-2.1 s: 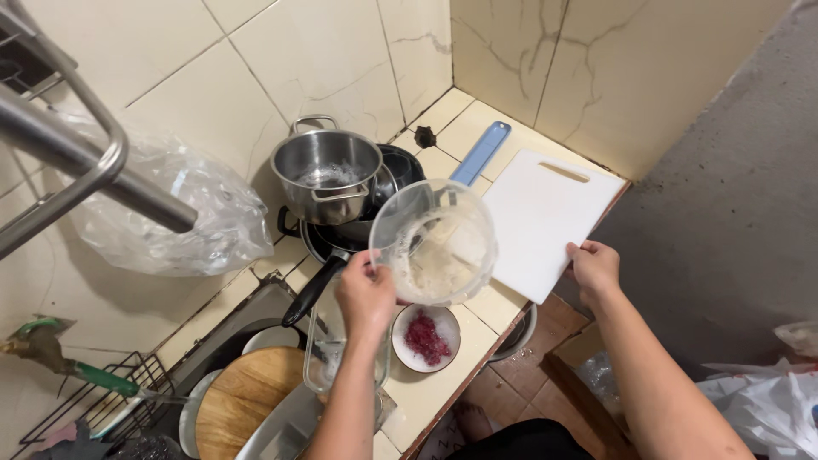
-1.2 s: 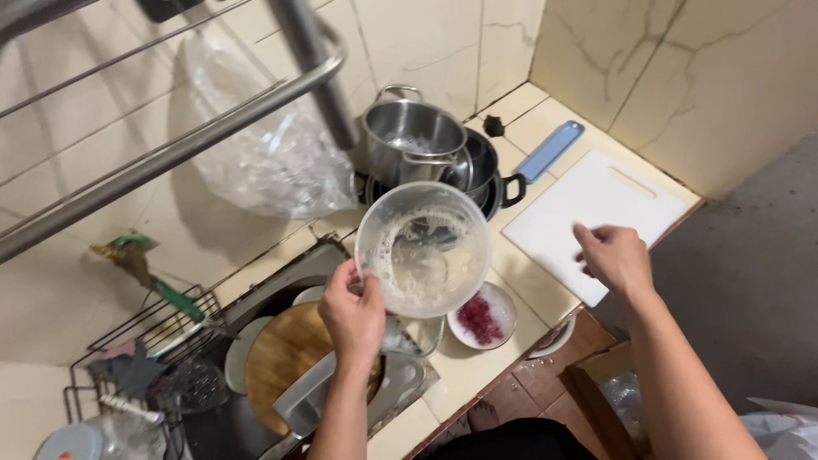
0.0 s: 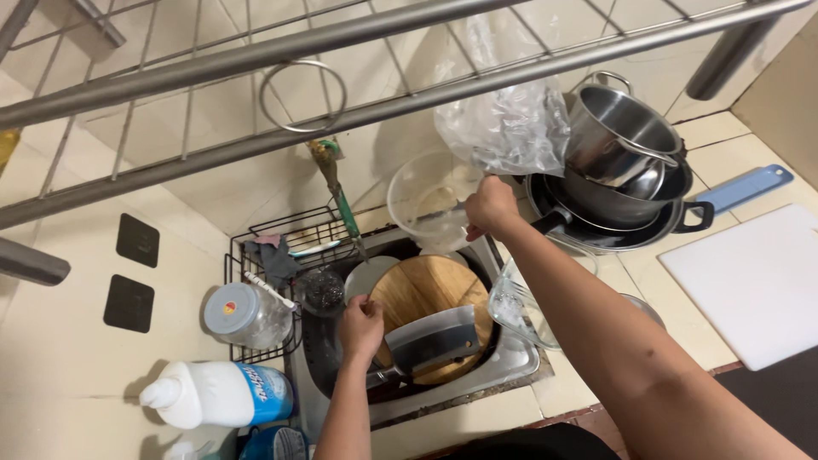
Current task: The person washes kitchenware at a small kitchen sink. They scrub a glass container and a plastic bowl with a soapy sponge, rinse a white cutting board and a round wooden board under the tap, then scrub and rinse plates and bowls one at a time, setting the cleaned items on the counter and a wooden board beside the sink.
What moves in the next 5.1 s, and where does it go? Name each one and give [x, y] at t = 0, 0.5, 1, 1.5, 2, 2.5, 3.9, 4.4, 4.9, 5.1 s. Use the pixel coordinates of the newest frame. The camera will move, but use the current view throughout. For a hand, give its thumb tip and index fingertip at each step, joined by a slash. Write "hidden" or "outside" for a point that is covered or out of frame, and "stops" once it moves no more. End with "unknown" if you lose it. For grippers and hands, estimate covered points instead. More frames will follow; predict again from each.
round wooden board: [429, 316] [427, 315] [413, 302] [403, 288] [390, 277] [371, 274] [385, 286] [388, 282] [406, 286] [400, 292]
left hand: [378, 301]/[367, 296] [376, 289]/[379, 294] [356, 283]/[361, 285] [343, 279]/[345, 278] [333, 273]/[339, 274] [314, 286]/[324, 287] [320, 295]/[336, 294] [328, 292]/[346, 291] [371, 283]/[368, 284] [346, 284]/[358, 285]
right hand: [474, 202]/[475, 208] [477, 208]/[482, 215] [441, 270]/[462, 254] [435, 252]/[448, 254] [424, 238]/[441, 231] [394, 238]/[402, 206] [341, 313]/[342, 261] [407, 249]/[424, 215] [429, 237]/[438, 212] [422, 242]/[430, 219]

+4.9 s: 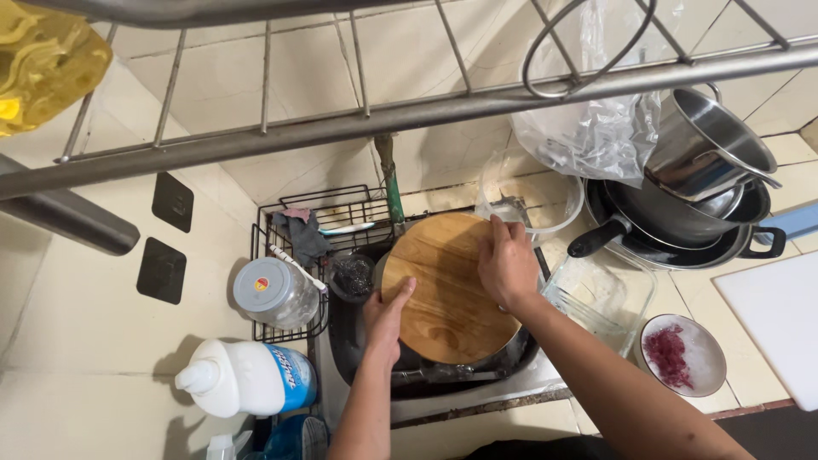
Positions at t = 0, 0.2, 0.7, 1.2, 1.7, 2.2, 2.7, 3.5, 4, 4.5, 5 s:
round wooden board: [451, 289] [445, 295] [403, 308] [387, 316] [454, 310] [464, 289] [447, 296] [424, 282] [410, 282] [395, 291] [400, 305]
left hand: [412, 280]/[404, 280] [387, 278]/[394, 280] [347, 295]/[357, 304] [350, 308]/[353, 311] [448, 353]/[429, 328] [427, 361]/[409, 305] [392, 302]/[398, 297] [388, 288]/[391, 283] [370, 295]/[371, 287] [359, 305]/[364, 299] [361, 317]/[360, 310]
right hand: [482, 241]/[494, 215] [473, 244]/[484, 220] [426, 253]/[431, 231] [428, 240]/[437, 260] [475, 235]/[469, 245] [509, 247]/[497, 217] [495, 260]/[487, 235] [447, 248]/[467, 213] [377, 306]/[376, 257] [410, 267]/[422, 222] [454, 234]/[460, 241]

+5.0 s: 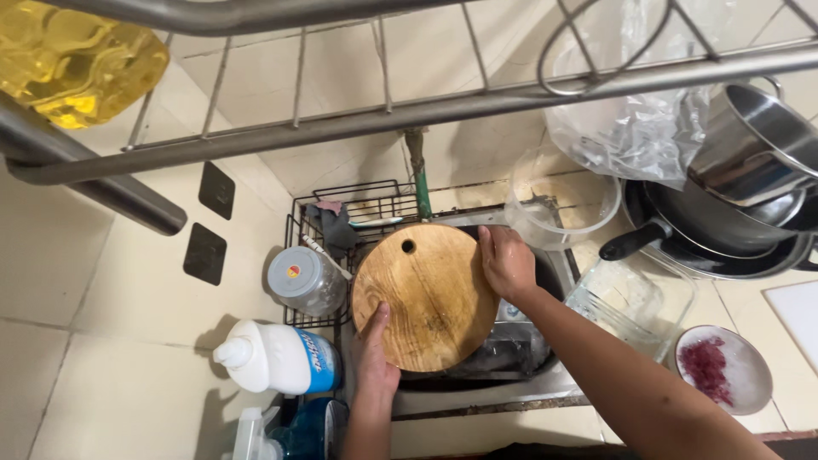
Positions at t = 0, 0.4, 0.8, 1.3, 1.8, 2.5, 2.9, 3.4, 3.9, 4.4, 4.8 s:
round wooden board: [424, 298] [450, 290] [477, 280] [542, 255] [566, 253] [794, 274] outside outside outside outside outside
left hand: [385, 307]/[385, 300] [426, 305]/[420, 294] [467, 305]/[458, 287] [492, 277]/[464, 237] [498, 266]/[508, 257] [729, 318]/[720, 273] outside outside outside outside [786, 349]/[784, 361]
right hand: [481, 231]/[486, 238] [493, 265]/[487, 229] [540, 286]/[533, 258] [650, 273]/[637, 260] [710, 290]/[690, 269] outside outside outside outside outside outside

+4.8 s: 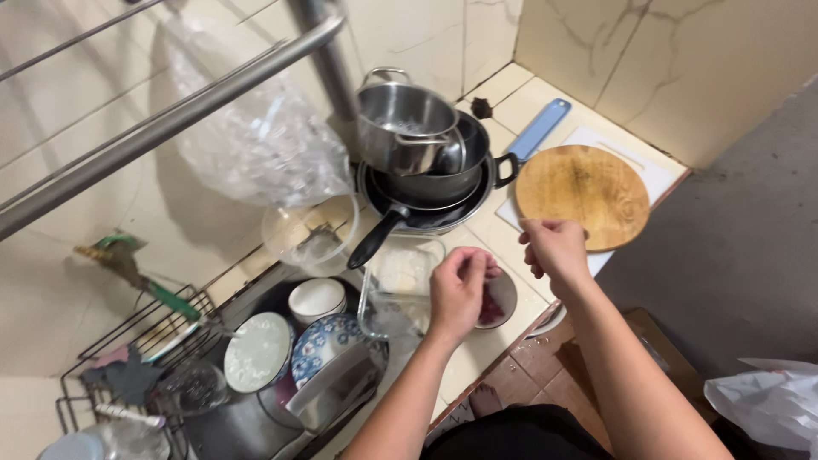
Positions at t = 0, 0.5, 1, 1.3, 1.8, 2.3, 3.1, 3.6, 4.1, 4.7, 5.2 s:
wide white bowl with dark rim: [258, 353] [258, 353] [253, 354] [251, 353] [240, 356] [225, 357] [206, 363] [130, 385] stops
blue floral plate: [327, 346] [327, 346] [327, 346] [327, 346] [327, 346] [327, 346] [317, 344] [286, 322] [272, 330] [274, 324] [266, 330]
left hand: [482, 250]/[491, 257] [272, 328]/[301, 334] [261, 378]/[265, 374] [265, 373]/[264, 362] [263, 372]/[262, 366] [261, 375]/[259, 361] [259, 369]/[270, 373] [235, 378]/[247, 391] [203, 363]/[235, 340] [204, 356]/[226, 332] [194, 367]/[221, 351]
right hand: [525, 222]/[523, 240] [328, 297]/[344, 318] [277, 345]/[286, 357] [290, 335]/[298, 344] [302, 323]/[308, 329] [310, 326]/[305, 322] [314, 318]/[299, 308] [282, 289]/[272, 280] [269, 288]/[269, 282] [219, 351]/[216, 301] [237, 405]/[215, 379]

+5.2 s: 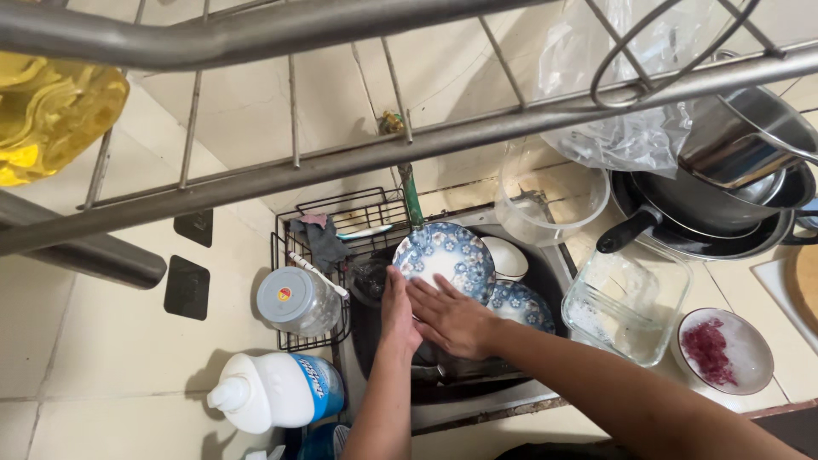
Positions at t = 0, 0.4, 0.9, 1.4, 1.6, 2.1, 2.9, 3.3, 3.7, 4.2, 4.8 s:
blue floral plate: [444, 270] [443, 277] [450, 277] [438, 281] [438, 284] [446, 276] [438, 283] [445, 287] [459, 273] [459, 266] [429, 269]
left hand: [389, 268]/[402, 266] [397, 275]/[411, 268] [399, 272]/[413, 264] [394, 277]/[407, 272] [401, 277]/[409, 275] [393, 270]/[411, 268] [402, 277]/[412, 273] [396, 268]/[413, 278] [406, 263]/[415, 255] [411, 257]/[419, 253] [409, 264]/[403, 256]
right hand: [420, 327]/[406, 291] [469, 305]/[469, 266] [411, 297]/[409, 251] [466, 334]/[454, 312] [470, 304]/[467, 264] [414, 316]/[401, 270] [456, 337]/[447, 305] [471, 317]/[466, 303] [490, 253]/[481, 256] [488, 237]/[482, 236] [446, 227]/[441, 226]

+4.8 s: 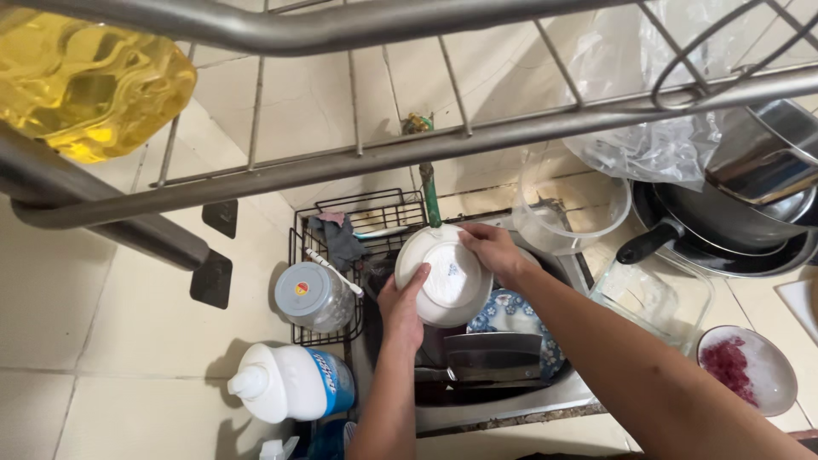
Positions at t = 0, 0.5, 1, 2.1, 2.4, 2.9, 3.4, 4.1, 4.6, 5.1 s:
blue floral plate: [444, 275] [419, 277] [435, 273] [483, 276] [492, 316] [501, 310] [581, 322] [651, 324] outside outside
left hand: [425, 268]/[419, 260] [399, 280]/[389, 273] [414, 280]/[410, 275] [420, 255]/[451, 254] [450, 291]/[466, 297] [450, 294]/[457, 288] [549, 321]/[581, 305] [608, 277]/[600, 252] [810, 331]/[797, 356] outside
right hand: [462, 233]/[457, 232] [438, 225]/[438, 236] [476, 228]/[470, 245] [505, 280]/[507, 277] [515, 365]/[522, 351] [567, 363]/[581, 305] [611, 328]/[614, 286] [692, 343]/[680, 360] outside outside

